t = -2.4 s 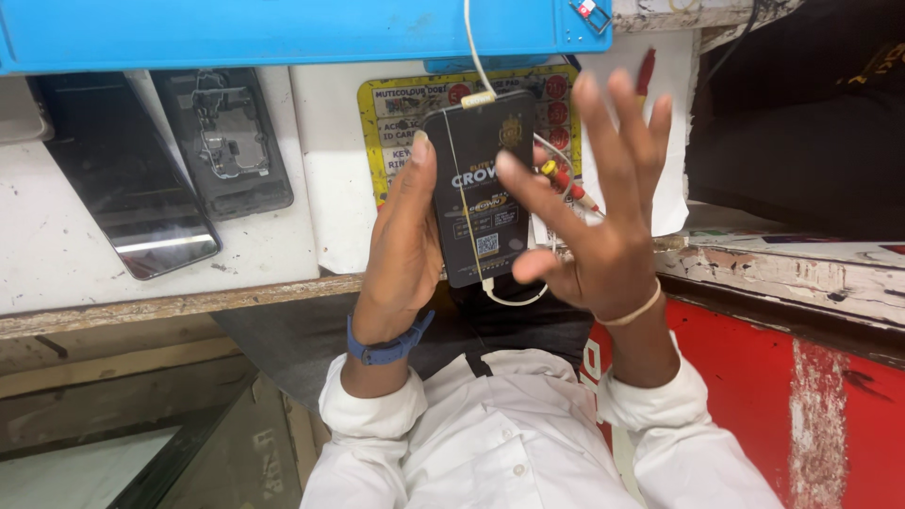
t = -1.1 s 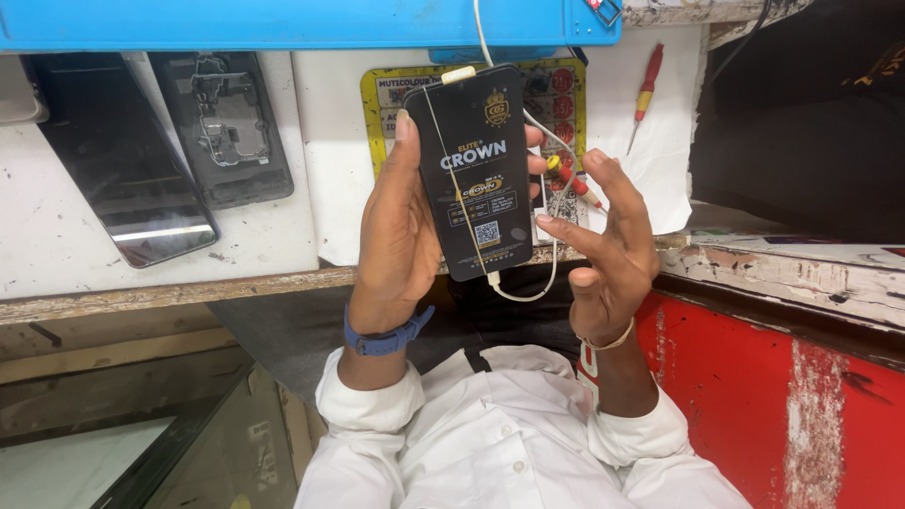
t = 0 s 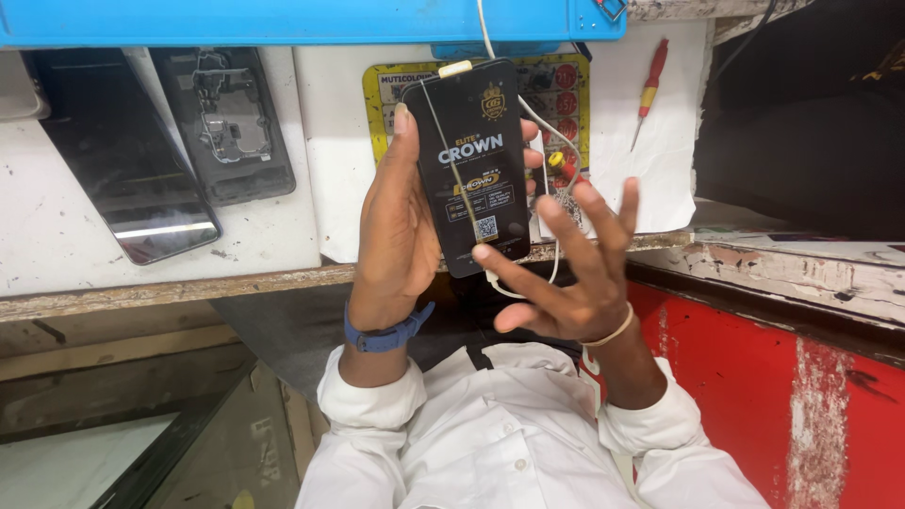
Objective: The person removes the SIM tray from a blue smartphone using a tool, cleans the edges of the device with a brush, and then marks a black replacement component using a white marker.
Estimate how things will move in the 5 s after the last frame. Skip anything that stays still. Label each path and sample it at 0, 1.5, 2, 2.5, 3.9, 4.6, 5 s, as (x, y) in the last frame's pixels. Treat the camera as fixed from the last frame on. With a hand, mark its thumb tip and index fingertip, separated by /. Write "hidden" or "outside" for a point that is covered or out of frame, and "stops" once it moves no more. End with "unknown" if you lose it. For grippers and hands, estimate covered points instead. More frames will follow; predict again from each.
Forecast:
opened smartphone body: (472, 167) (462, 162) (458, 161) (464, 158) (462, 161) (419, 135) (280, 140)
replacement screen with green backing: (472, 167) (462, 162) (458, 161) (464, 158) (462, 161) (419, 135) (280, 140)
white charging cable: (534, 116) (534, 116) (534, 116) (534, 116) (497, 49) (505, 41) (547, 48)
thin rubber band: (452, 170) (444, 171) (440, 171) (444, 169) (451, 202) (424, 181) (314, 189)
left hand: (392, 115)/(494, 97) (381, 116)/(479, 89) (378, 111)/(479, 91) (379, 107)/(486, 88) (355, 109)/(468, 59) (336, 129)/(452, 103) (162, 139)/(261, 64)
right hand: (494, 332)/(477, 257) (530, 323)/(511, 245) (589, 286)/(561, 210) (538, 321)/(512, 244) (503, 260)/(511, 190) (481, 255)/(463, 264) (701, 212)/(695, 209)

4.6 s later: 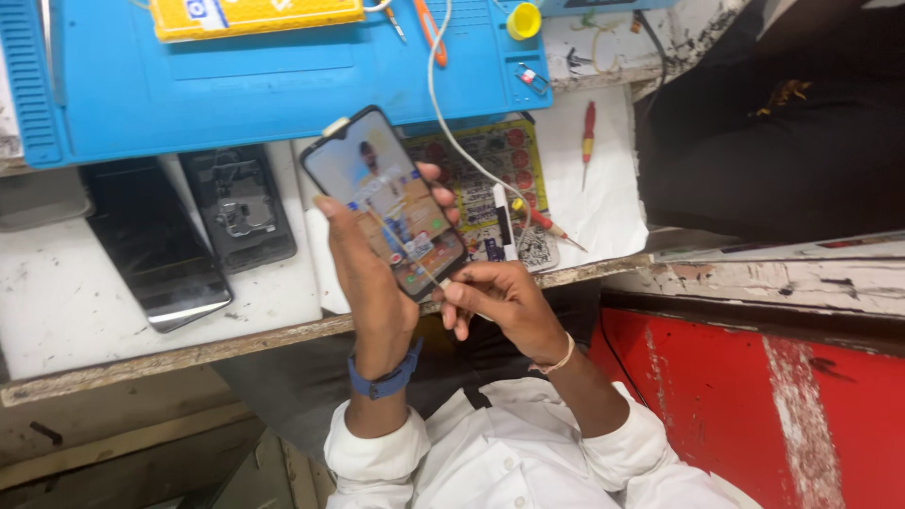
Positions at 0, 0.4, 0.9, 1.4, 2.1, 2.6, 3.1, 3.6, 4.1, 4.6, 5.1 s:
opened smartphone body: (385, 202) (274, 219) (375, 201) (424, 207) (418, 241) (411, 221) (411, 218) (402, 218) (367, 220) (409, 263) (422, 286)
replacement screen with green backing: (385, 202) (274, 219) hidden hidden hidden hidden hidden hidden hidden hidden hidden
white charging cable: (445, 124) (474, 128) (529, 129) stops
thin rubber band: (393, 238) (304, 255) hidden hidden hidden hidden hidden hidden (447, 283) (447, 217) (457, 230)
red screwdriver with yellow cap: (543, 222) (543, 222) (521, 208) (560, 205) stops
left hand: (318, 205)/(409, 175) (182, 229)/(255, 164) (365, 209)/(379, 192) (454, 219)/(404, 173) (380, 240)/(382, 216) (419, 217)/(431, 193) (420, 223)/(439, 196) (418, 218)/(427, 197) (370, 212)/(384, 194) (420, 256)/(444, 240) (432, 279)/(451, 248)
right hand: (453, 295)/(439, 306) (619, 234)/(612, 232) (504, 244)/(496, 218) (473, 249)/(451, 230) (456, 253)/(425, 232) (479, 265)/(472, 246) (458, 256)/(464, 246) (450, 268)/(463, 253) (475, 295)/(478, 273) (481, 246)/(482, 243) (471, 231)/(466, 233)

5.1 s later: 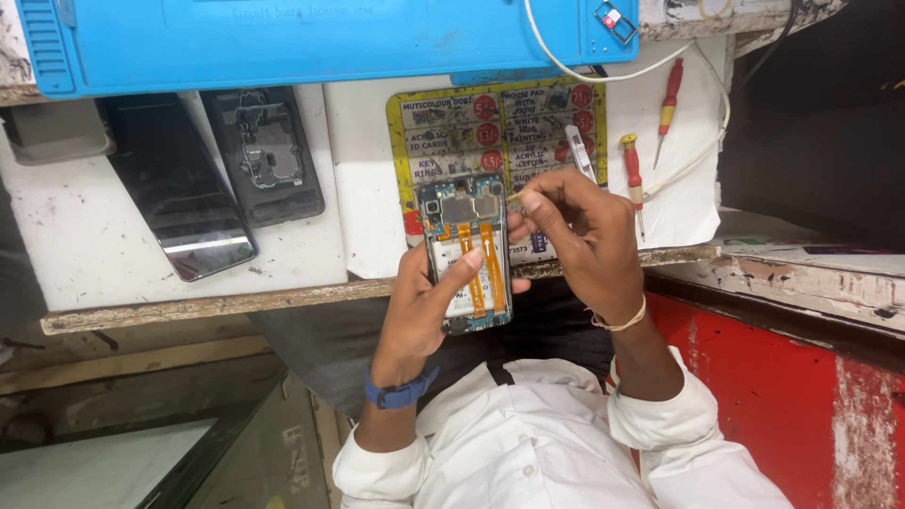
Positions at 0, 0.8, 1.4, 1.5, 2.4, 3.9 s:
opened smartphone body: (465, 254) (436, 217) (481, 206) (486, 204) (480, 226) (460, 205)
thin rubber band: (512, 195) (593, 131) (601, 124) stops
left hand: (478, 249)/(502, 214) (440, 206)/(465, 175) (456, 207)/(473, 189) (452, 212)/(474, 196) (427, 206)/(466, 183) (416, 179)/(480, 164)
right hand: (529, 198)/(522, 199) (598, 149)/(595, 127) (517, 250)/(505, 220) (523, 247)/(509, 217) (468, 202)/(466, 184) (501, 270)/(490, 256)

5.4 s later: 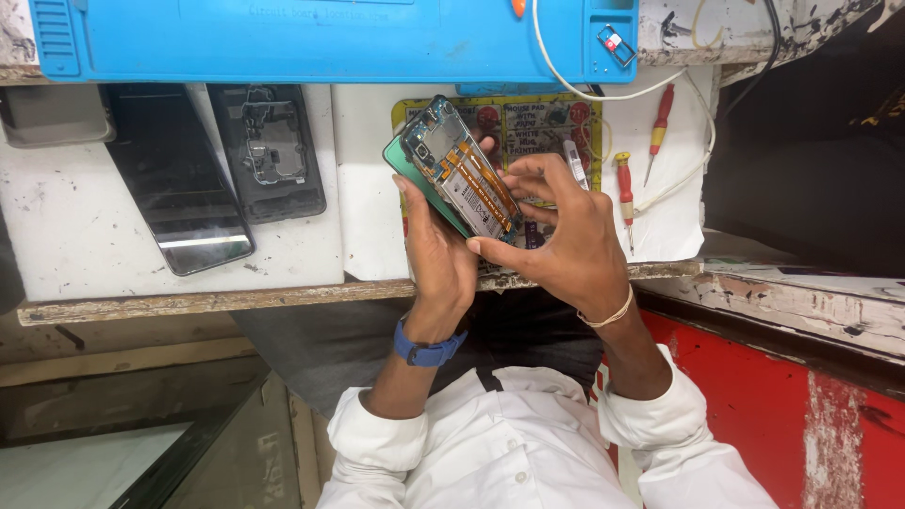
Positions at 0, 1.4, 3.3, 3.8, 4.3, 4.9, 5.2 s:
opened smartphone body: (460, 173) (448, 182) hidden (470, 188) (476, 204) (476, 217) (473, 214)
replacement screen with green backing: (421, 184) (378, 179) (233, 118) (273, 50) outside stops
left hand: (397, 178)/(441, 132) (435, 216)/(394, 175) (199, 61)/(250, 62) unknown

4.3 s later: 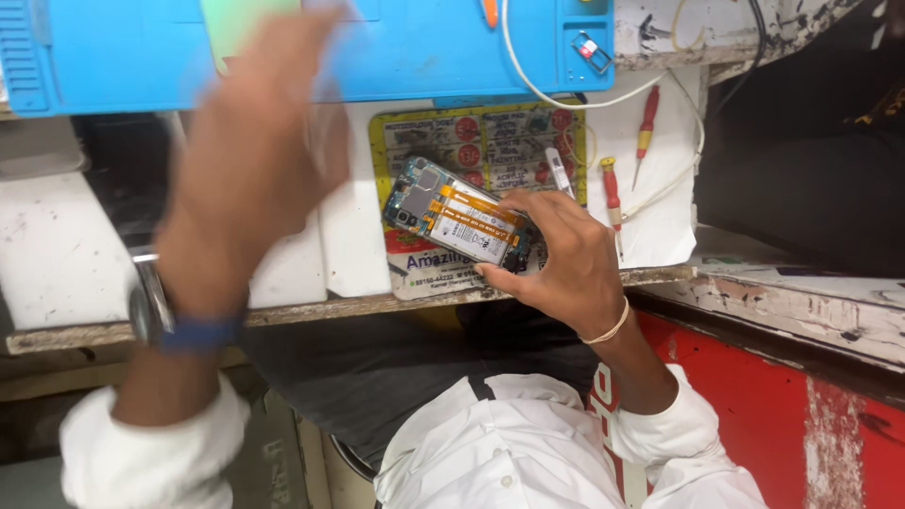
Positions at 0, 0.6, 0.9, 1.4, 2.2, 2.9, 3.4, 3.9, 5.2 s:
opened smartphone body: (460, 216) (459, 229) (457, 226) (456, 221) (465, 220) (460, 219) (464, 215) (441, 213) (441, 213)
white utility knife: (560, 173) (560, 173) (560, 173) (560, 173) (560, 173) (560, 173) (560, 173) (560, 173) (492, 306)
left hand: (346, 153)/(384, 87) (408, 233)/(429, 203) (401, 239)/(417, 205) (406, 233)/(408, 224) (442, 202)/(446, 182) (433, 207)/(445, 188) (440, 198)/(447, 176) (382, 225)/(371, 193) (491, 318)/(490, 292)
right hand: (484, 264)/(504, 199) (492, 276)/(496, 196) (507, 258)/(494, 219) (509, 227)/(497, 200) (509, 210)/(502, 180) (512, 201)/(509, 178) (511, 194)/(512, 169) (578, 184)/(585, 172) (508, 315)/(505, 316)

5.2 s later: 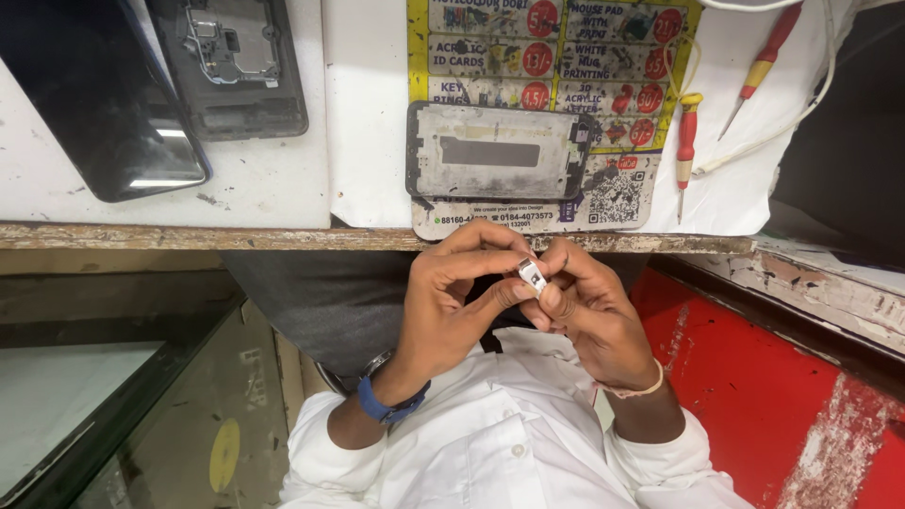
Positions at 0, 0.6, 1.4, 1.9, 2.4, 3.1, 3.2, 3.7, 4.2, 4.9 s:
opened smartphone body: (498, 153) (498, 153) (498, 153) (509, 154) (512, 132) (480, 108) (478, 109) (483, 114) (489, 116) (493, 115)
white utility knife: (534, 277) (555, 285) (689, 201) (678, 174) (550, 164) (491, 143) (491, 143) (495, 153) (497, 146) (502, 147)
left hand: (527, 289)/(533, 259) (510, 283)/(508, 265) (411, 198)/(395, 162) (439, 206)/(427, 176) (468, 225)/(419, 95) (463, 213)/(420, 95) (464, 212)/(419, 98) stops
right hand: (547, 287)/(541, 286) (546, 300)/(555, 274) (641, 175)/(648, 151) (644, 146)/(651, 127) (514, 169)/(522, 150) (464, 148)/(493, 146) (464, 148)/(495, 148) (463, 157)/(494, 155) (468, 150)/(494, 152) (467, 145)/(494, 146)

